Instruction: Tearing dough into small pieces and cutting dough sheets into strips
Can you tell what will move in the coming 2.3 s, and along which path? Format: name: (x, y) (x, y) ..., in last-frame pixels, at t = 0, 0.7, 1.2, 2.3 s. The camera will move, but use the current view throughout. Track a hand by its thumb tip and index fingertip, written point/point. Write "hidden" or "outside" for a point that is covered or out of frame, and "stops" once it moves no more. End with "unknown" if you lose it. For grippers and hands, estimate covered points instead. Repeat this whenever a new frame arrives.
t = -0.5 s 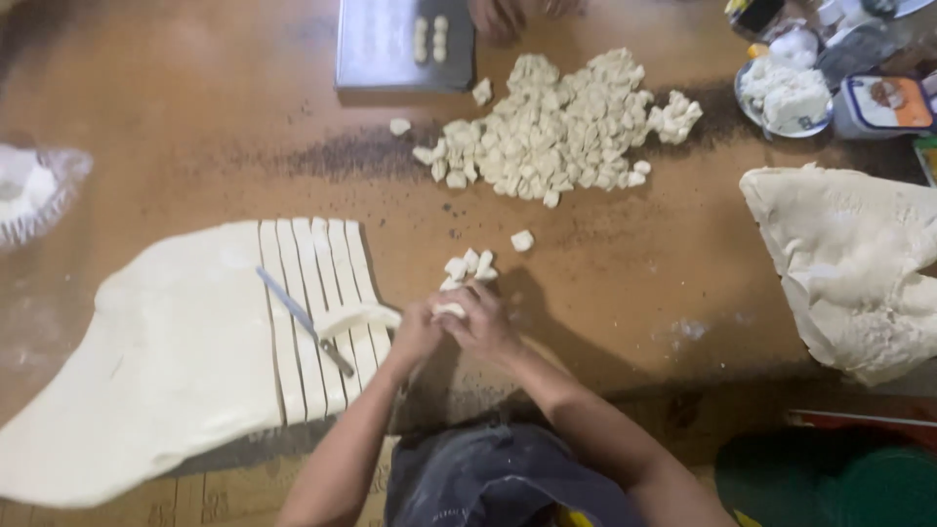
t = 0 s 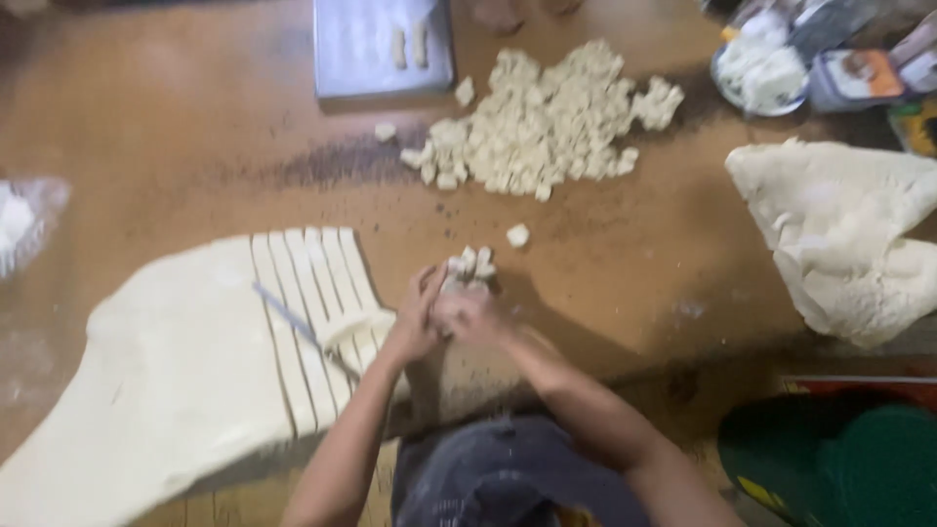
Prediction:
long dough strip: (384, 318) (372, 328) (381, 314) (457, 340)
left hand: (439, 327)/(452, 279) (438, 311)/(441, 311) (421, 329)/(430, 289) (478, 338)/(485, 335)
right hand: (436, 320)/(438, 315) (421, 301)/(424, 300) (422, 325)/(426, 320) (477, 301)/(489, 294)

